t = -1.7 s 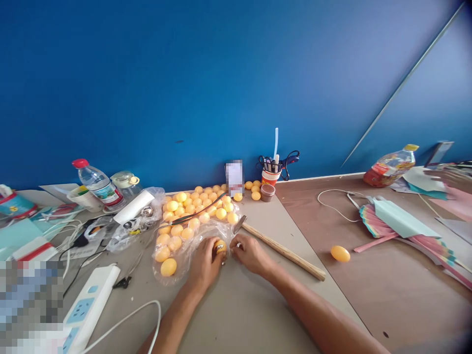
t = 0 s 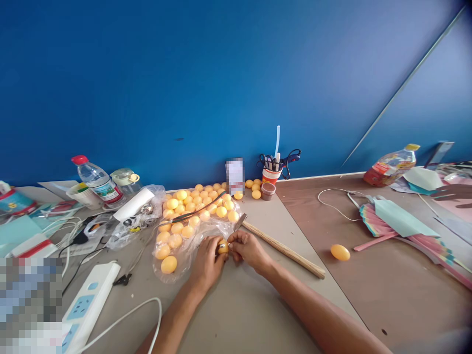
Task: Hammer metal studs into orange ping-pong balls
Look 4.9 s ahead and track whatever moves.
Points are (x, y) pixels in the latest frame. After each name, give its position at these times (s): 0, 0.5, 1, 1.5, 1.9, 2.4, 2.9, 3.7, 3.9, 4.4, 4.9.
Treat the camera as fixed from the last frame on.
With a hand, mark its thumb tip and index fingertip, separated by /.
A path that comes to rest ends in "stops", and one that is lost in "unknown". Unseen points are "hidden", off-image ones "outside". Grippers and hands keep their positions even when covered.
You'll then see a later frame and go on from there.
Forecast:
orange ping-pong ball with metal studs: (222, 247) (222, 247) (223, 248) (224, 249) (222, 247) (217, 241) (220, 245) (215, 240) (215, 241) (222, 247) (223, 247)
left hand: (221, 253)/(225, 241) (223, 251)/(226, 242) (225, 251)/(228, 245) (227, 251)/(228, 245) (222, 252)/(225, 242) (217, 245)/(216, 235) (220, 250)/(222, 239) (216, 243)/(215, 233) (215, 242)/(214, 233) (222, 251)/(225, 241) (222, 252)/(226, 241)
right hand: (231, 246)/(230, 244) (229, 248)/(228, 249) (230, 248)/(229, 249) (229, 247)/(229, 246) (234, 247)/(233, 246) (228, 259)/(225, 263) (235, 247)/(235, 245) (240, 250)/(237, 251) (242, 256)/(238, 258) (237, 243)/(236, 242) (235, 240)/(234, 240)

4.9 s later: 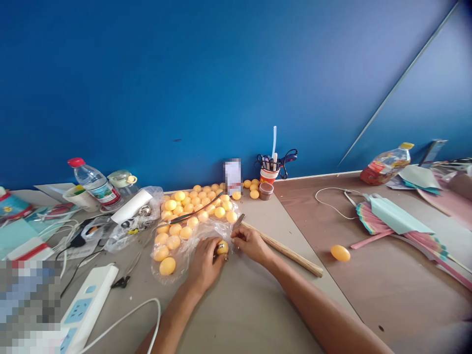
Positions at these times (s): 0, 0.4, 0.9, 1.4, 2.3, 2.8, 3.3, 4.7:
right hand: (234, 240)/(233, 241) (244, 247)/(238, 249) (241, 253)/(235, 252) (239, 247)/(236, 247) (231, 248)/(229, 247) (230, 249)/(227, 250) (232, 249)/(229, 248) (231, 244)/(234, 245)

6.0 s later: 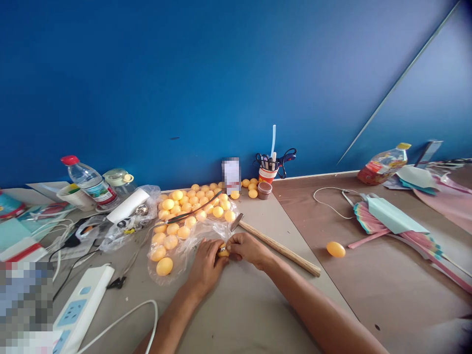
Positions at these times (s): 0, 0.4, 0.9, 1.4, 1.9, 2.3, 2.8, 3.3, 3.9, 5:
orange ping-pong ball with metal studs: (223, 252) (223, 252) (222, 251) (207, 238) (212, 241) (218, 245) (223, 251) (223, 252) (224, 254) (216, 244)
left hand: (222, 256)/(227, 246) (223, 256)/(227, 249) (221, 254)/(226, 245) (207, 240)/(208, 230) (210, 245)/(213, 234) (218, 249)/(221, 238) (222, 256)/(226, 244) (223, 257)/(227, 247) (225, 257)/(229, 250) (214, 248)/(216, 238)
right hand: (229, 249)/(229, 251) (232, 251)/(229, 249) (228, 247)/(229, 246) (215, 260)/(212, 262) (219, 255)/(219, 262) (228, 238)/(230, 239) (229, 246)/(229, 245) (230, 250)/(228, 251) (229, 251)/(228, 249) (248, 227)/(247, 227)

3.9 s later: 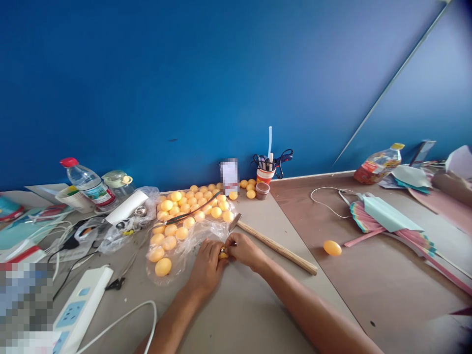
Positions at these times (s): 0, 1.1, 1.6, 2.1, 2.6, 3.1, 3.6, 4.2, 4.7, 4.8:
orange ping-pong ball with metal studs: (223, 254) (214, 245) (213, 245) (213, 246) (214, 246) (213, 247) (211, 245) stops
hammer with wooden handle: (271, 244) (270, 243) (263, 246) (257, 255) (257, 253) (258, 252) (259, 257) (274, 242) stops
left hand: (223, 257)/(227, 250) (212, 248)/(215, 238) (214, 249)/(215, 240) (214, 248)/(216, 244) (214, 248)/(216, 244) (214, 249)/(216, 241) (213, 246)/(216, 238) (209, 243)/(212, 233) (211, 247)/(213, 236) (210, 248)/(212, 234)
right hand: (228, 251)/(227, 249) (246, 227)/(246, 227) (239, 227)/(237, 235) (229, 241)/(228, 246) (231, 238)/(231, 245) (231, 236)/(234, 245) (230, 237)/(234, 246) (248, 224)/(249, 225) (245, 224)/(243, 218) (241, 225)/(238, 218)

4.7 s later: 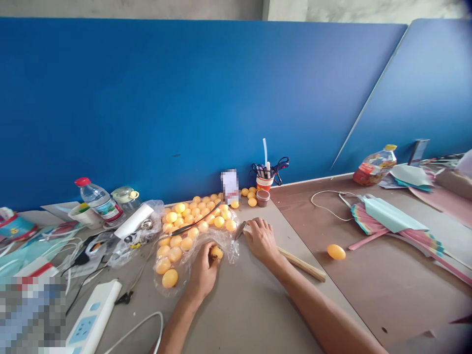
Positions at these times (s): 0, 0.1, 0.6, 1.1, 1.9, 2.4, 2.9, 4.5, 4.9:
orange ping-pong ball with metal studs: (216, 254) (216, 253) (215, 250) (213, 249) (220, 254) (196, 240) (187, 238) stops
clear plastic bag of orange ping-pong balls: (191, 235) (191, 235) (191, 235) (191, 235) (191, 235) (192, 226) stops
left hand: (216, 257)/(217, 246) (215, 258)/(216, 244) (215, 254)/(213, 241) (213, 251)/(214, 241) (218, 257)/(219, 248) (197, 244)/(191, 235) (189, 242)/(179, 233) (186, 241)/(180, 233) (190, 241)/(184, 233)
right hand: (248, 232)/(246, 226) (245, 234)/(241, 227) (230, 249)/(225, 244) (228, 254)/(224, 246) (233, 252)/(230, 246) (236, 244)/(232, 225) (237, 242)/(239, 219) (186, 254)/(183, 242) (186, 250)/(188, 229)

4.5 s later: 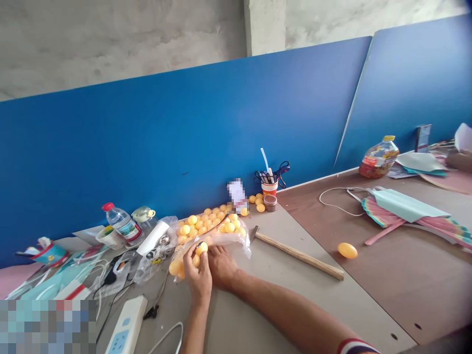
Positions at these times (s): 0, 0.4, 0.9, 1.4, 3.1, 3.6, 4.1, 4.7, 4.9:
orange ping-pong ball with metal studs: (201, 249) (204, 248) (206, 248) (209, 251) (220, 258) (222, 267) stops
left hand: (203, 250)/(196, 244) (207, 250)/(200, 243) (209, 251)/(202, 243) (211, 252)/(207, 246) (221, 257)/(219, 250) (226, 261)/(224, 255) stops
right hand: (204, 264)/(200, 253) (204, 261)/(203, 240) (206, 266)/(203, 253) (232, 250)/(225, 250) (234, 242)/(228, 239) (232, 253)/(233, 257) (230, 248)/(225, 250) (234, 244)/(226, 244) (230, 252)/(223, 251)

